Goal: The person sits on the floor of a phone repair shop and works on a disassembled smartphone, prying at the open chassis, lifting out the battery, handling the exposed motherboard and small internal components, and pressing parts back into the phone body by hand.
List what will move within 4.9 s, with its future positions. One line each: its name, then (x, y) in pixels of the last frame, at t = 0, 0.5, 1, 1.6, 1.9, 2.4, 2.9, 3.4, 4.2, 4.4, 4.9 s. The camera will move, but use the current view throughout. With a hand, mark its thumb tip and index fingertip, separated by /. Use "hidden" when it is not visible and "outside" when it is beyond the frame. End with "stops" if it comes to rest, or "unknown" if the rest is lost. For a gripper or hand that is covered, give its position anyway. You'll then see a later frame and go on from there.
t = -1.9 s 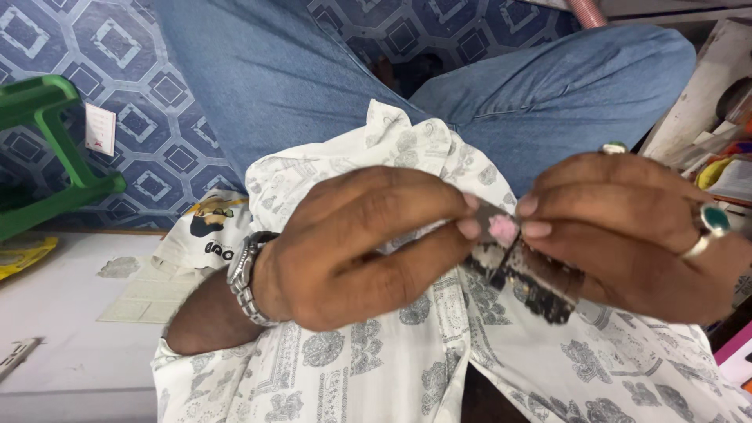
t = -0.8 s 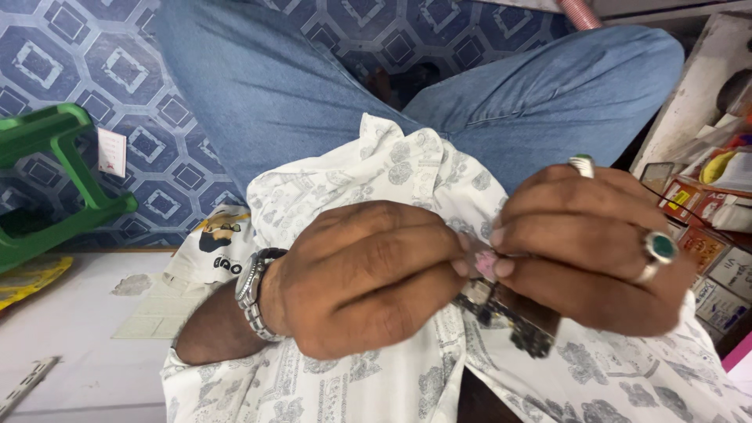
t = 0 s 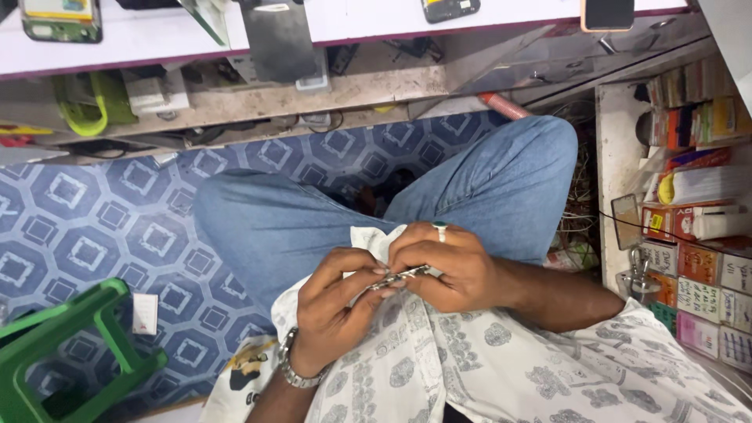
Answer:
small phone motherboard: (399, 277) (347, 267) (349, 260) (346, 248) (365, 247) (404, 245) (454, 200) (400, 230) stops
open smartphone chassis with Mi battery: (450, 7) (450, 7) outside (463, 103) (420, 217) (393, 251) (406, 257) stops
left hand: (390, 291)/(379, 272) (338, 278)/(334, 267) (341, 271)/(337, 264) (342, 250)/(343, 244) (371, 257)/(373, 240) (390, 257)/(389, 242) (403, 268)/(375, 219) (410, 274)/(357, 217) (411, 275)/(366, 218) stops

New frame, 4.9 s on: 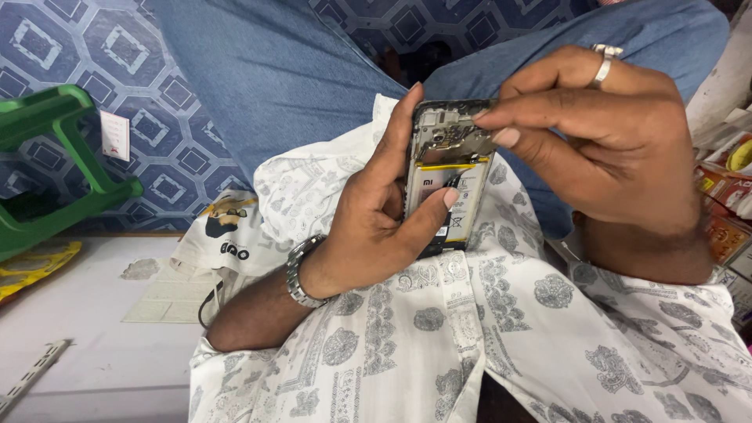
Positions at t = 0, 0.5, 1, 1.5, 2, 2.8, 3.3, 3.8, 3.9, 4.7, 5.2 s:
small phone motherboard: (458, 140) (451, 137) (446, 142) (446, 143) (441, 139) (446, 143) (451, 149) (474, 156) (480, 159) (493, 169) (477, 159)
open smartphone chassis with Mi battery: (449, 179) (446, 184) (443, 189) (441, 189) (437, 187) (438, 188) (446, 191) (463, 197) (469, 198) (484, 201) (468, 187)
left hand: (445, 197)/(409, 87) (422, 168)/(428, 109) (409, 161)/(426, 139) (410, 160)/(425, 141) (406, 158)/(422, 141) (416, 166)/(421, 132) (425, 171)/(423, 147) (453, 202)/(446, 133) (465, 216)/(452, 128) (470, 196)/(460, 127) (457, 179)/(445, 123)
right hand: (500, 132)/(487, 117) (488, 134)/(481, 107) (486, 134)/(494, 98) (501, 132)/(503, 117) (493, 116)/(502, 111) (477, 140)/(476, 126) (480, 152)/(483, 160) (503, 165)/(503, 160) (510, 167)/(511, 162) (515, 185)/(530, 164) (494, 183)/(505, 156)

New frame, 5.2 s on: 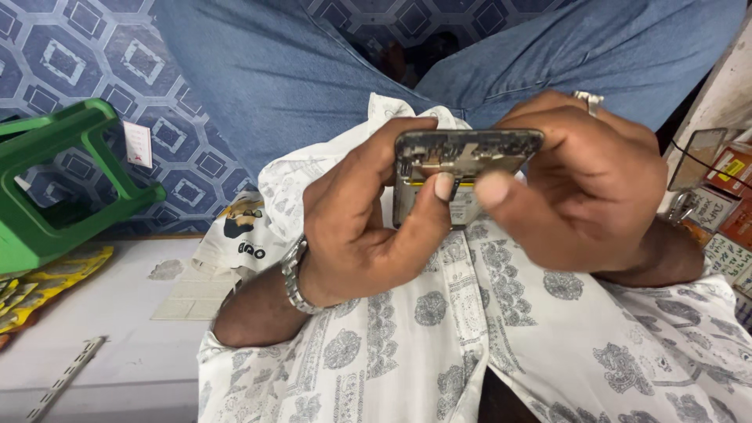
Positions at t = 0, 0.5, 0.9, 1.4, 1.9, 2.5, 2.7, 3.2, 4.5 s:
small phone motherboard: (463, 154) (480, 170) (476, 173) (467, 158) (458, 145) (462, 146) (460, 143) (455, 137) (379, 129)
open smartphone chassis with Mi battery: (456, 183) (469, 181) (464, 182) (455, 176) (447, 173) (450, 171) (452, 169) (445, 167) (398, 178)
left hand: (444, 176)/(426, 119) (448, 191)/(428, 130) (447, 191)/(429, 138) (441, 178)/(421, 121) (436, 171)/(411, 109) (441, 170)/(417, 111) (442, 167)/(416, 111) (437, 162)/(417, 104) (371, 144)/(370, 115)
right hand: (483, 178)/(494, 149) (476, 189)/(497, 145) (470, 189)/(486, 150) (467, 175)/(479, 144) (489, 174)/(480, 134) (487, 164)/(484, 137) (481, 158)/(477, 132) (471, 159)/(468, 142) (419, 166)/(431, 164)

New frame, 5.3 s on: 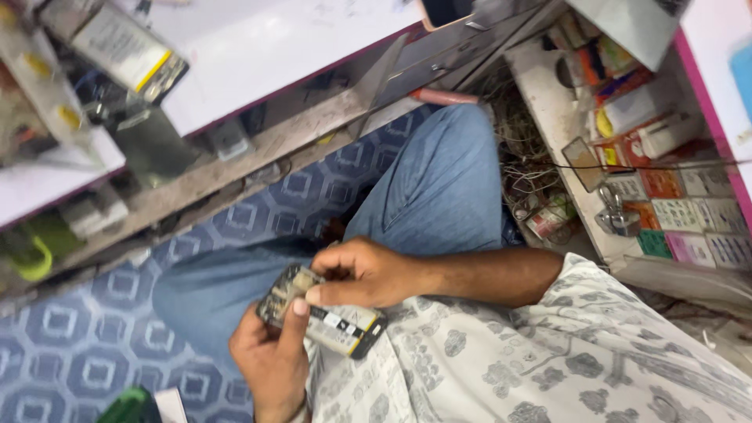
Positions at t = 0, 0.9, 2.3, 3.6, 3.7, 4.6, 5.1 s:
small phone motherboard: (289, 296) (301, 270) (306, 246) (337, 361) (332, 361) (349, 422) outside
open smartphone chassis with Mi battery: (322, 313) (334, 288) (344, 254) (368, 315) (364, 317) (391, 362) (394, 366)
left hand: (299, 304)/(294, 294) (311, 285)/(305, 273) (309, 287)/(287, 258) (332, 349)/(317, 343) (331, 350)/(315, 344) (330, 414)/(310, 410) (335, 422)/(317, 420)
right hand: (316, 299)/(317, 297) (350, 271)/(349, 274) (367, 228)/(357, 225) (387, 264)/(354, 272) (381, 269)/(349, 275) (449, 338)/(419, 335) (445, 342)/(420, 339)

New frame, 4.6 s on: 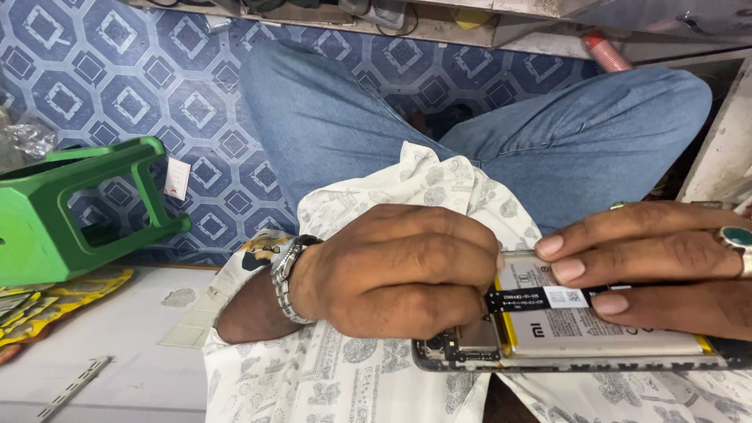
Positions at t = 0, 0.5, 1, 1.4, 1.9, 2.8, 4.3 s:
small phone motherboard: (466, 331) (473, 352) (474, 336) (467, 329) (464, 314) (426, 312) hidden
open smartphone chassis with Mi battery: (570, 311) (574, 318) (576, 309) (570, 302) (559, 288) (505, 287) (400, 169)
left hand: (480, 318)/(472, 301) (486, 331)/(478, 318) (490, 321)/(477, 304) (484, 302)/(476, 288) (498, 295)/(493, 280) (455, 291)/(448, 283) (388, 173)/(387, 166)
right hand: (609, 324)/(605, 304) (604, 325)/(608, 309) (606, 318)/(611, 298) (604, 314)/(600, 299) (611, 310)/(595, 289) (541, 316)/(549, 267) (628, 365)/(635, 359)

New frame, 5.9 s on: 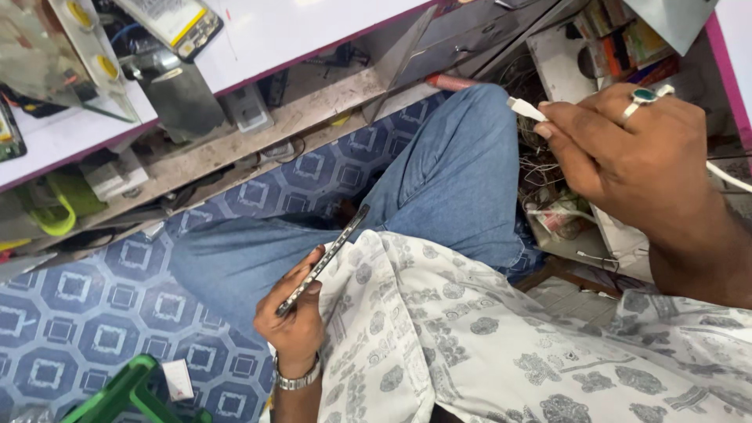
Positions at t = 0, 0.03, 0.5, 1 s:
open smartphone chassis with Mi battery: (323, 261) (323, 261) (338, 272) (354, 304)
white charging cable: (529, 110) (524, 111) (542, 127) hidden
left hand: (317, 278)/(311, 267) (318, 279)/(311, 267) (316, 291)/(316, 275) (321, 302)/(321, 290)
right hand: (549, 128)/(552, 111) (547, 124)/(549, 110) (584, 153)/(573, 144) unknown

